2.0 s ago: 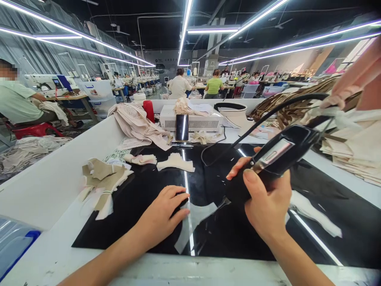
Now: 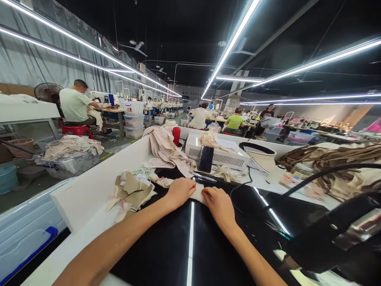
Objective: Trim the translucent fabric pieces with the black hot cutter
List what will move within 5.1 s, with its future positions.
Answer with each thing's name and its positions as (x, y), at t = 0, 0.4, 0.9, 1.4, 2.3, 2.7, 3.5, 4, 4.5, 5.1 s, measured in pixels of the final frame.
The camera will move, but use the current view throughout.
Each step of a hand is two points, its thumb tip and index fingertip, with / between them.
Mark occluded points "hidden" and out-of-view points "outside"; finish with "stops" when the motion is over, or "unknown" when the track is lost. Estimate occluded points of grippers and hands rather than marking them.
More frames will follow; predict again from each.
translucent fabric piece: hidden hidden hidden hidden outside hidden outside outside outside (225, 279)
left hand: (198, 191)/(196, 184) (195, 191)/(194, 185) (210, 215)/(210, 219) outside outside outside outside outside outside/(242, 285) (217, 250)/(204, 247)
right hand: (201, 194)/(203, 189) (198, 197)/(199, 193) outside outside outside outside outside outside unknown

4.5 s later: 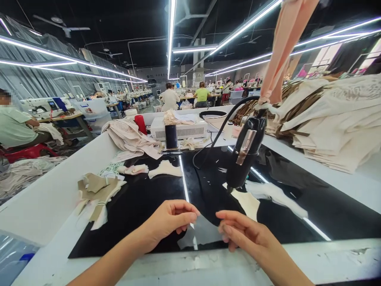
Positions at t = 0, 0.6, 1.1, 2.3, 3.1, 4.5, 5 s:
translucent fabric piece: (202, 233) (180, 220) (179, 213) (178, 217) stops
translucent fabric piece: hidden hidden hidden (252, 189) (314, 187) (189, 212) (186, 215)
left hand: (201, 216)/(198, 219) (179, 204)/(173, 207) (172, 194)/(173, 196) (167, 194)/(164, 193) (166, 194)/(163, 192) (178, 200)/(172, 212) (172, 194)/(165, 208)

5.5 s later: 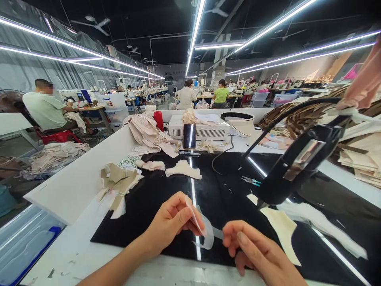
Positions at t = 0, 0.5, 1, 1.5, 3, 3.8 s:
translucent fabric piece: (205, 228) (207, 229) (202, 216) (200, 218) (197, 220) (200, 220)
left hand: (192, 206)/(190, 216) (200, 209)/(199, 220) (200, 209)/(196, 216) (192, 215)/(190, 216) (185, 218)/(185, 225) (193, 224)/(200, 224)
right hand: (234, 226)/(219, 233) (211, 220)/(212, 235) (209, 215)/(210, 217) (211, 224)/(202, 221) (209, 225)/(203, 231) (208, 222)/(204, 229)

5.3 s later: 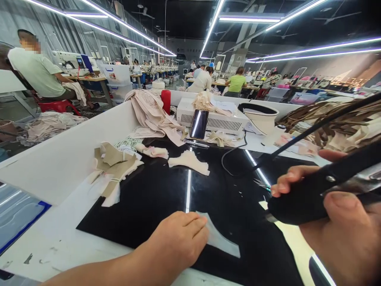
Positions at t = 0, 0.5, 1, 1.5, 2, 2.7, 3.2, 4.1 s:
black hot cutter: (330, 187) (282, 174) (278, 169) (271, 170) (262, 168) (373, 209) (367, 210) (338, 209)
left hand: (201, 233)/(207, 231) (205, 233)/(206, 233) (203, 234)/(205, 233) (203, 233)/(204, 234) (210, 239)/(204, 235) (211, 245)/(209, 234) (222, 251)/(226, 239) (228, 245)/(224, 246)
right hand: (307, 184)/(310, 156) (249, 180)/(255, 160) (245, 177)/(251, 159) (237, 176)/(243, 158) (234, 174)/(239, 155) (324, 216)/(313, 184) (321, 216)/(311, 186) (315, 222)/(300, 193)

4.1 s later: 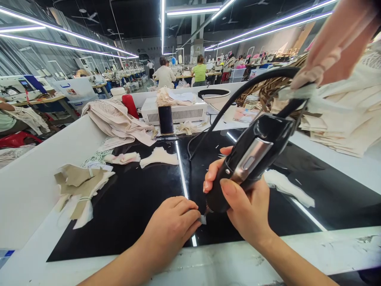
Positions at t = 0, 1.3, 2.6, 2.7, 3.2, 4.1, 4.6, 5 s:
black hot cutter: (247, 161) (241, 161) (171, 172) (172, 173) (173, 172) (200, 155) (197, 157) (196, 157)
translucent fabric piece: (202, 219) (178, 216) (165, 233) (164, 233) (167, 230) (182, 219) (179, 219) (179, 219)
translucent fabric piece: (202, 219) (178, 215) (165, 233) (164, 233) (167, 230) (182, 218) (179, 219) (179, 219)
left hand: (202, 219)/(201, 222) (156, 226)/(161, 213) (150, 223)/(155, 224) (150, 222)/(155, 223) (155, 230)/(159, 233) (175, 247)/(182, 209) (179, 259)/(182, 204) (180, 259)/(183, 203)
right hand: (220, 176)/(225, 158) (205, 185)/(217, 155) (143, 198)/(157, 170) (143, 200)/(157, 170) (139, 207)/(158, 170) (175, 169)/(186, 145) (172, 172)/(185, 150) (173, 173)/(186, 151)

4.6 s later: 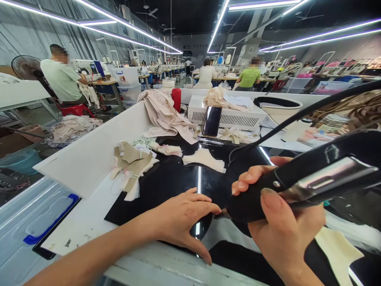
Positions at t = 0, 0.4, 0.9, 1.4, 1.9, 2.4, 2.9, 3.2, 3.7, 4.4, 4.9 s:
black hot cutter: (310, 178) (307, 179) (308, 192) (314, 210) (340, 196) (350, 186) (317, 175) (334, 179) (357, 201) (378, 205) (377, 191)
translucent fabric piece: (223, 230) (223, 230) (223, 230) (223, 230) (220, 220) (212, 213) (212, 216) (213, 219) (213, 219) (222, 215) (224, 222)
translucent fabric piece: (223, 229) (223, 229) (223, 229) (223, 229) (220, 220) (212, 212) (212, 216) (214, 218) (214, 218) (222, 214) (224, 221)
left hand: (217, 273)/(224, 215) (217, 274)/(225, 215) (217, 274)/(227, 218) (216, 272)/(227, 217) (209, 251)/(210, 231) (195, 197)/(204, 193) (222, 257)/(224, 213) (223, 258)/(225, 214) (223, 257)/(226, 212) (213, 228)/(219, 217) (216, 228)/(223, 229)
right hand: (258, 184)/(275, 162) (259, 185)/(275, 164) (261, 194)/(271, 171) (264, 214)/(266, 184) (289, 199)/(293, 174) (286, 188)/(299, 168) (266, 179)/(281, 163) (274, 185)/(284, 167) (290, 204)/(295, 180) (307, 204)/(316, 182) (300, 189)/(317, 171)

